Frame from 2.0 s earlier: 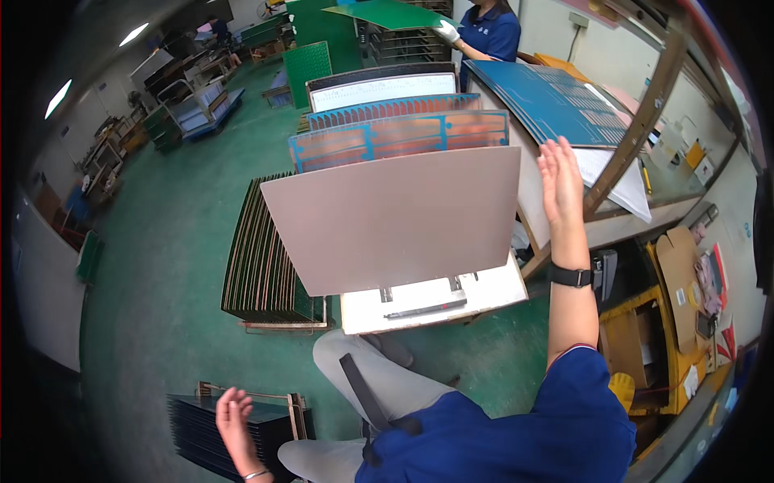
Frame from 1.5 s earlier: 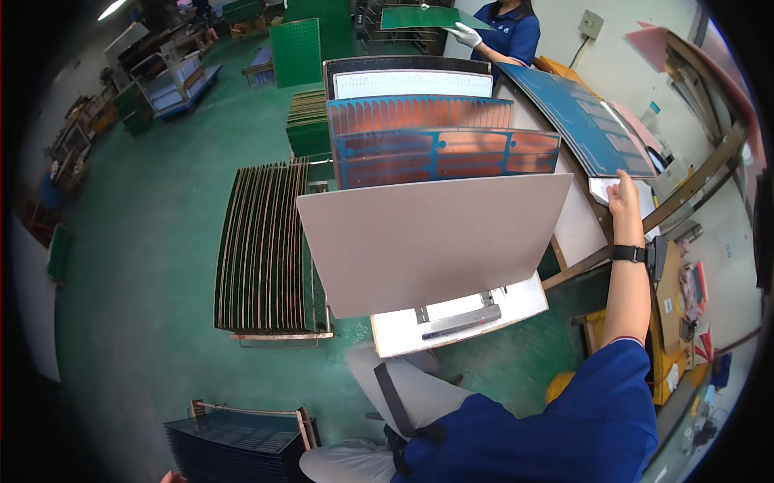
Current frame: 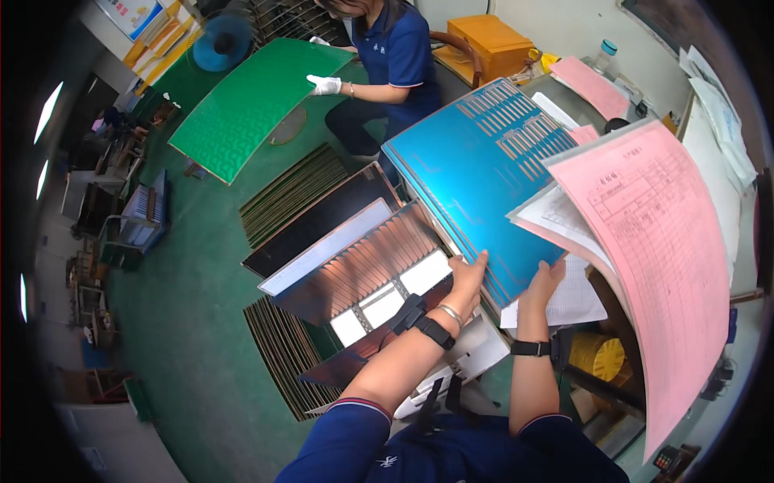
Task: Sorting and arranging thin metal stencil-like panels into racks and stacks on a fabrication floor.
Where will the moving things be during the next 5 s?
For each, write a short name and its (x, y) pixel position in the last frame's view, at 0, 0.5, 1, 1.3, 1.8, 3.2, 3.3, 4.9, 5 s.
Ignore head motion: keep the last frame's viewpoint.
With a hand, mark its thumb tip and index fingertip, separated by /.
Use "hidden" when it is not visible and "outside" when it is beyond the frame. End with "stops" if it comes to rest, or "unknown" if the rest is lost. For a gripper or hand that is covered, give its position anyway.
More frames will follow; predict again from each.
blue panel with copper traces: (486, 179) (486, 175) (482, 179) (477, 182) (317, 326) (354, 447) (356, 446) (393, 460) (394, 459)
left hand: (482, 250)/(470, 256) (486, 244)/(484, 248) (464, 213)/(469, 209) (460, 212)/(460, 202) (335, 391)/(336, 366) (399, 440)/(402, 440) (400, 439)/(403, 439) (425, 459)/(424, 457) (426, 459)/(425, 457)
right hand: (541, 263)/(556, 248) (549, 250)/(555, 243) (550, 245)/(548, 238) (547, 252)/(545, 241) (472, 358)/(463, 332) (353, 444)/(354, 442) (356, 443)/(356, 441) (398, 454)/(400, 443) (399, 454)/(401, 442)

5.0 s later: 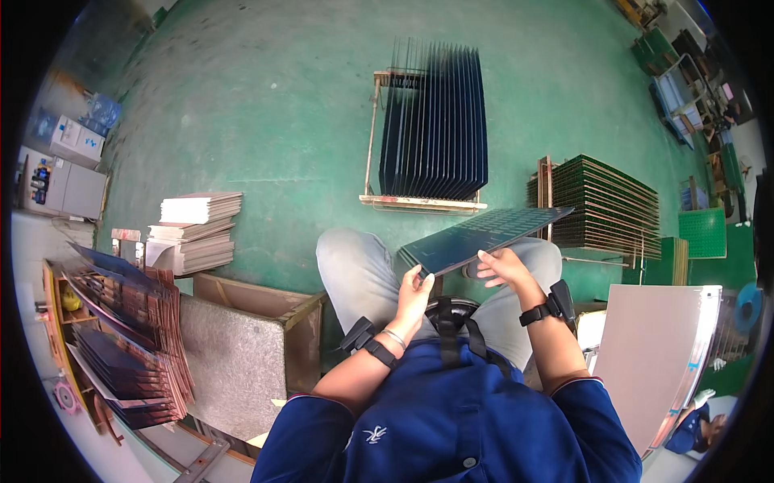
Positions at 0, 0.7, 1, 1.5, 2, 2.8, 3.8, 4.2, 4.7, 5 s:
blue panel with copper traces: (478, 238) (475, 238) (473, 237) (473, 233) (473, 212) (424, 215) (465, 150) (461, 169) (405, 77) (377, 88)
blue panel with copper traces: hidden hidden hidden hidden (496, 239) (471, 249) hidden hidden (457, 253) (457, 253)
left hand: (432, 276)/(421, 266) (432, 289)/(425, 283) (431, 288)/(421, 282) (430, 281)/(421, 276) (431, 282)/(422, 276) (441, 295)/(432, 288) (334, 234)/(344, 206) (315, 192)/(336, 178) (305, 221)/(304, 210) (323, 235)/(322, 219)
right hand: (479, 252)/(482, 260) (481, 255)/(499, 259) (468, 259)/(474, 258) (456, 268)/(457, 266) (443, 248)/(441, 228) (505, 215)/(500, 204) (641, 202)/(617, 178) (626, 218)/(609, 211) (472, 91)/(468, 91) (412, 102)/(410, 96)

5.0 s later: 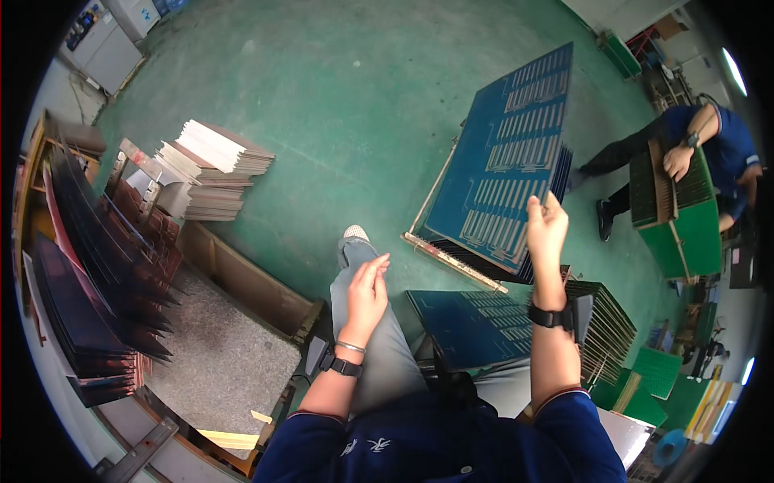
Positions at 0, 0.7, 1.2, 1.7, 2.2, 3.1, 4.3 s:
blue panel with copper traces: (508, 163) (495, 175) (495, 173) (494, 175) (464, 174) hidden hidden
blue panel with copper traces: (474, 326) (474, 326) (474, 326) (474, 326) (474, 326) (492, 330) (496, 311)
left hand: (379, 272)/(386, 256) (391, 277)/(400, 262) (394, 278)/(402, 265) (395, 278)/(404, 266) (394, 281)/(404, 267) (377, 274)/(387, 267) (429, 334)/(433, 312)
right hand: (533, 199)/(532, 190) (521, 195)/(522, 185) (516, 195)/(521, 180) (516, 197)/(531, 177) (482, 202)/(491, 185) (471, 363)/(468, 355) (469, 324)/(469, 307)

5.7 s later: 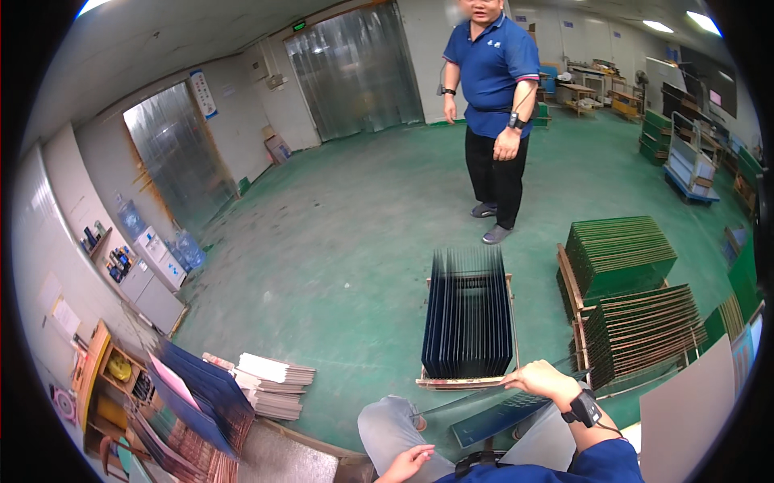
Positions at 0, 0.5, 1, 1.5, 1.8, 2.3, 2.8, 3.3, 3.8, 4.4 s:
blue panel with copper traces: (484, 401) (465, 389) (484, 313) (457, 302) (455, 319) (470, 345) (447, 326) (459, 312) (454, 310) (416, 288)
left hand: (426, 455)/(430, 447) (434, 455)/(440, 447) (433, 442)/(438, 432) (407, 408)/(406, 390) (388, 404)/(385, 387) (379, 397)/(386, 384) (374, 389)/(379, 373) (376, 390)/(384, 373) (354, 392)/(357, 382) (376, 420)/(377, 406)
right hand: (510, 387)/(505, 382) (529, 373)/(530, 365) (621, 297)/(614, 291) (578, 325)/(569, 316) (603, 333)/(580, 328) (590, 336)/(579, 341) (578, 333)/(569, 328) (580, 344)/(571, 340) (555, 331)/(549, 324) (448, 298)/(447, 292)

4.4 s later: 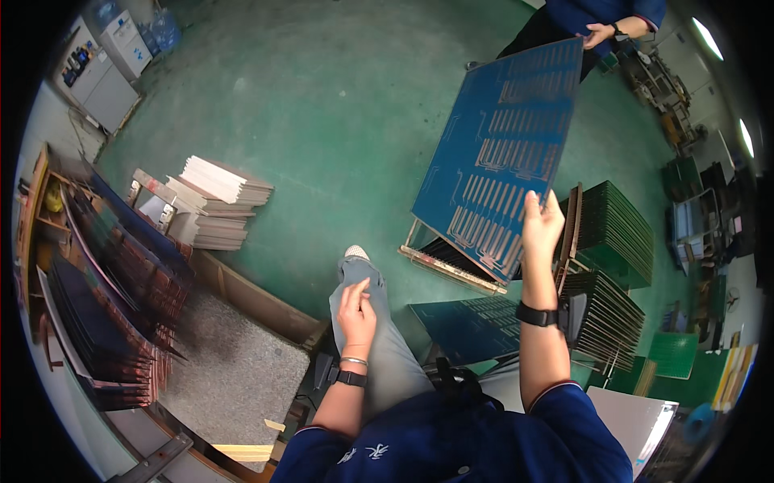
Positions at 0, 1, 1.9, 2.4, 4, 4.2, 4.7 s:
blue panel with copper traces: (505, 159) (474, 177) (448, 180) hidden hidden hidden hidden
blue panel with copper traces: (472, 330) (472, 330) (472, 330) (485, 324) (539, 281) (545, 237) (484, 202)
left hand: (359, 299)/(366, 282) (366, 304)/(373, 289) (366, 306)/(374, 293) (365, 296)/(375, 286) (396, 328)/(404, 321) (410, 323)/(413, 309) (447, 326)/(437, 293)
right hand: (530, 194)/(529, 185) (495, 188)/(507, 164) (448, 246)/(445, 231) (492, 365)/(488, 339) (615, 338)/(613, 340) (622, 333)/(620, 321) (552, 310)/(545, 295)

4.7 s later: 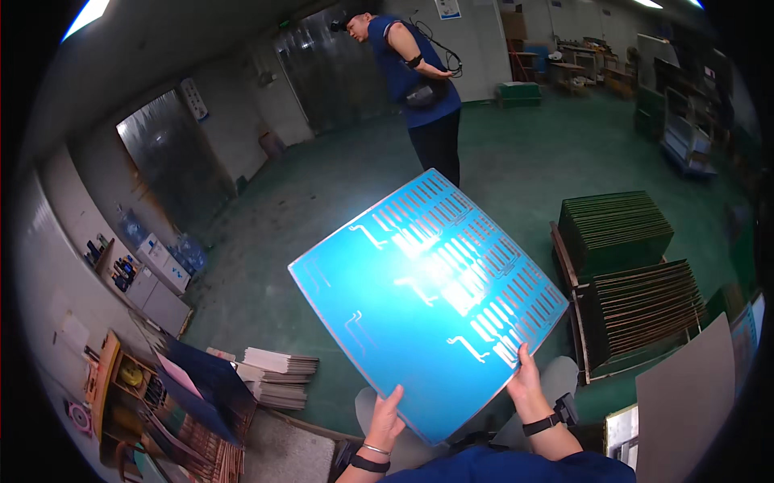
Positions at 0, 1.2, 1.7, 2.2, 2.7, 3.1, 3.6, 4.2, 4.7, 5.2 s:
blue panel with copper traces: (429, 302) (588, 250) (548, 271) (526, 274) (511, 267) (505, 262) (495, 290) (499, 270) (504, 278) (501, 281)
left hand: (398, 387)/(396, 371) (384, 412)/(386, 403) (389, 414)/(393, 409) (386, 414)/(390, 410) (384, 417)/(388, 413) (384, 417)/(387, 413) (388, 412)/(392, 408) (383, 421)/(388, 416) stops
right hand: (524, 345)/(515, 337) (629, 315)/(627, 304) (567, 305)/(569, 301) (545, 304)/(547, 298) (525, 293)/(527, 287) (514, 288)/(515, 284) (507, 290)/(506, 291) (507, 280)/(511, 279) (510, 287)/(514, 282) (507, 296)/(511, 292)

